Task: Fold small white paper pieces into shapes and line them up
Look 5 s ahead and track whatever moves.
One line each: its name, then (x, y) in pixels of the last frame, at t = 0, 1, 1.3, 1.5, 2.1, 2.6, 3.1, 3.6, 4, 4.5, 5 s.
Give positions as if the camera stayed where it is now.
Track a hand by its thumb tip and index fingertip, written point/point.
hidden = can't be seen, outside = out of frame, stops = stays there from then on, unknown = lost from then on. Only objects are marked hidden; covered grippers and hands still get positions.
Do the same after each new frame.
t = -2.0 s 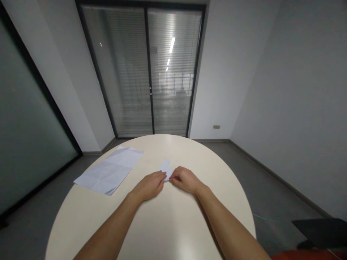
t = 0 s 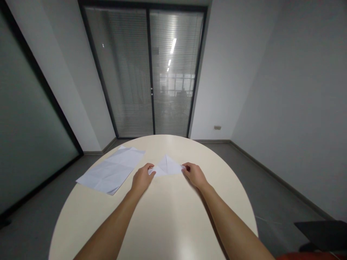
small folded white paper (origami boat): (167, 167) (167, 169) (167, 169) (167, 169) (167, 169) (168, 168) (169, 168) (171, 170) (169, 173) (169, 171) (170, 175)
left hand: (153, 172)/(153, 167) (155, 175)/(153, 178) (155, 175)/(154, 178) (155, 174)/(153, 178) (154, 173)/(153, 176) (155, 173)/(154, 175) (157, 173)/(157, 174) (161, 175)/(162, 165) (161, 175)/(158, 161) (163, 175)/(165, 168) (165, 181)/(167, 175)
right hand: (184, 169)/(181, 168) (180, 175)/(181, 177) (178, 174)/(178, 171) (179, 173)/(180, 175) (179, 173)/(179, 171) (180, 171)/(179, 169) (183, 165)/(181, 164) (183, 163)/(178, 161) (174, 170)/(171, 168) (171, 184)/(168, 182) (171, 185)/(170, 168)

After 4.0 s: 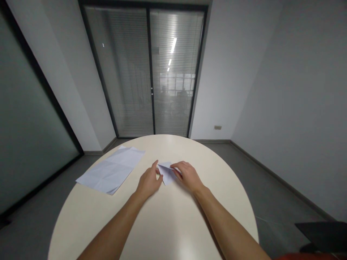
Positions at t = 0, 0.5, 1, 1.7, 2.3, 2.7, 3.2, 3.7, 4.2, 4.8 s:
left hand: (161, 175)/(158, 161) (162, 175)/(164, 168) (164, 181)/(166, 175) (165, 182)/(167, 183) (168, 184)/(168, 181) (168, 184)/(171, 179) (166, 184)/(169, 179) (166, 184)/(168, 179) (165, 180)/(168, 180) (163, 176)/(164, 177)
right hand: (173, 170)/(170, 168) (170, 184)/(167, 182) (169, 185)/(169, 168) (170, 185)/(169, 170) (173, 178)/(169, 168) (179, 173)/(175, 167) (174, 179)/(171, 179) (171, 190)/(169, 182) (171, 179)/(171, 182) (172, 177)/(171, 179)

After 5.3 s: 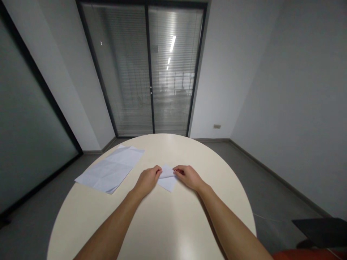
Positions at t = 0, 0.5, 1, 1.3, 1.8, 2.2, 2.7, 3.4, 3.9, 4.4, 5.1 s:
small folded white paper (origami boat): (168, 178) (167, 179) (168, 181) (168, 182) (169, 182) (169, 181) (170, 182) (169, 184) (169, 185) (165, 171) (168, 170)
left hand: (160, 172)/(161, 173) (159, 171)/(160, 172) (159, 172)/(160, 173) (159, 174)/(160, 171) (160, 176)/(167, 174) (163, 177)/(166, 173) (163, 178)/(166, 173) (165, 179)/(167, 171) (165, 172)/(167, 173) (158, 162)/(158, 163) (157, 172)/(160, 170)
right hand: (175, 172)/(172, 171) (175, 172)/(171, 171) (176, 173)/(170, 170) (175, 174)/(170, 174) (174, 175)/(170, 172) (180, 170)/(177, 170) (178, 171)/(178, 173) (174, 171)/(173, 170) (172, 172)/(171, 166) (170, 180)/(171, 166) (179, 173)/(175, 173)

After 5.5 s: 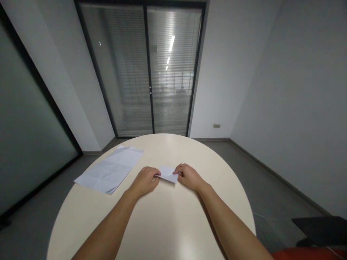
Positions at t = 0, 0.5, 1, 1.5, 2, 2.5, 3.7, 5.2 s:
left hand: (156, 178)/(162, 177) (159, 181)/(164, 176) (160, 175)/(164, 174) (159, 174)/(162, 171) (158, 176)/(165, 173) (164, 181)/(167, 172) (163, 181)/(166, 174) (164, 177)/(166, 171)
right hand: (179, 176)/(173, 175) (179, 178)/(174, 175) (176, 176)/(175, 177) (177, 172)/(173, 168) (176, 175)/(169, 173) (172, 180)/(168, 178) (174, 178)/(170, 177) (174, 173)/(172, 172)

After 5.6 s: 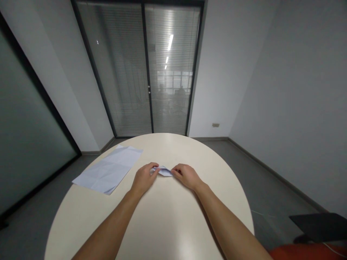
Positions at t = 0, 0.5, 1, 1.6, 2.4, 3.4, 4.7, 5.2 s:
left hand: (159, 169)/(159, 166) (159, 169)/(162, 165) (162, 177)/(167, 175) (164, 178)/(167, 174) (164, 181)/(166, 175) (165, 180)/(166, 172) (165, 179)/(166, 170) (164, 179)/(166, 167)
right hand: (172, 171)/(172, 174) (172, 173)/(168, 164) (174, 171)/(169, 169) (169, 181)/(166, 172) (169, 182)/(168, 169) (169, 180)/(169, 170) (168, 178)/(170, 170) (169, 179)/(169, 168)

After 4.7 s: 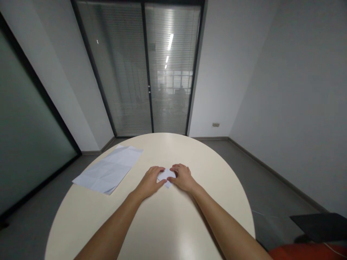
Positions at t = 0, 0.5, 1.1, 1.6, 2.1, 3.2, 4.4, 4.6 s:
small folded white paper (origami boat): (167, 176) (167, 175) (166, 172) (165, 173) (164, 172) (163, 166) (166, 171) (166, 172)
left hand: (164, 179)/(165, 170) (164, 179)/(166, 167) (163, 168)/(165, 166) (161, 167)/(163, 167) (155, 164)/(156, 163) (149, 160)/(148, 161) (162, 172)/(166, 171) (160, 172)/(164, 174)
right hand: (168, 179)/(170, 170) (168, 179)/(169, 168) (169, 167)/(167, 165) (171, 166)/(169, 166) (174, 163)/(173, 162) (175, 170)/(173, 159) (170, 172)/(167, 167) (170, 173)/(168, 172)

